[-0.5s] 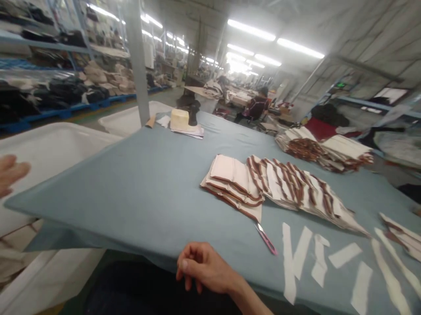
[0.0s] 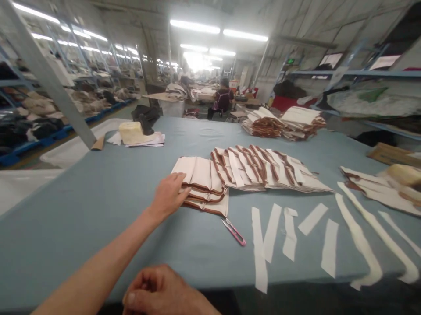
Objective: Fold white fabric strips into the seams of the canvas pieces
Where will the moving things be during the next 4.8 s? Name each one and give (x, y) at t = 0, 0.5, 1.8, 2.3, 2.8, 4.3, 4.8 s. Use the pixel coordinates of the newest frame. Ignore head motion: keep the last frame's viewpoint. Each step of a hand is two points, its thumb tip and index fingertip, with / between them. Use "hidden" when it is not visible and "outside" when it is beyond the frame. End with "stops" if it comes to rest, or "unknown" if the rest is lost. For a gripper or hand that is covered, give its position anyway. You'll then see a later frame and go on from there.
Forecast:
stack of cream canvas pieces with brown trim: (201, 184) (204, 180) hidden (140, 229) (152, 241) (151, 242) (146, 241)
left hand: (186, 188)/(185, 177) (182, 179)/(177, 188) unknown
right hand: (119, 310)/(127, 314) (133, 285)/(136, 304) (139, 294)/(148, 305) (155, 289)/(163, 282) (200, 233)/(192, 240) (189, 249)/(187, 237) (186, 248)/(186, 235)

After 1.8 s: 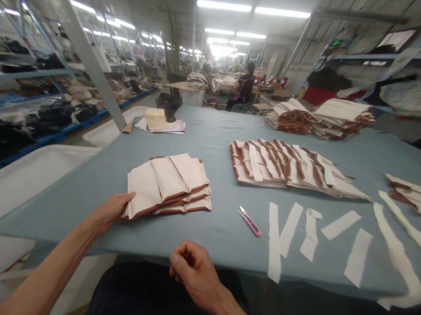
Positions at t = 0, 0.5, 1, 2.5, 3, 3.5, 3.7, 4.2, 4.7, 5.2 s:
stack of cream canvas pieces with brown trim: hidden (162, 204) (172, 217) (170, 218) (165, 216) (170, 194) stops
cream canvas pouch with brown lining: hidden hidden hidden hidden hidden outside outside outside (155, 306) outside
right hand: (161, 257)/(167, 267) (173, 256)/(179, 252) (215, 216)/(206, 222) (204, 229)/(202, 219) (200, 228)/(200, 217) (200, 200)/(211, 189) (198, 219)/(202, 213) outside/(180, 314) (182, 311)/outside outside

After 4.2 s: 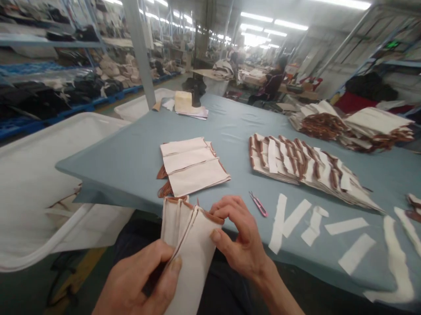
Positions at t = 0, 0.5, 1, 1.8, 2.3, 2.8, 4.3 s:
cream canvas pouch with brown lining: (189, 252) (191, 227) (195, 249) (195, 255) (192, 248) (196, 250) (184, 256)
left hand: (176, 260)/(172, 279) (223, 239)/(222, 251) (189, 247)/(186, 247) (189, 254)/(185, 257) (189, 257)/(192, 262) (198, 248)/(199, 257) (188, 260)/(187, 279)
right hand: (208, 227)/(214, 230) (213, 232)/(214, 241) (214, 256)/(208, 265) (217, 260)/(211, 263) (208, 259)/(199, 261) (208, 257)/(201, 262) (194, 261)/(192, 270)

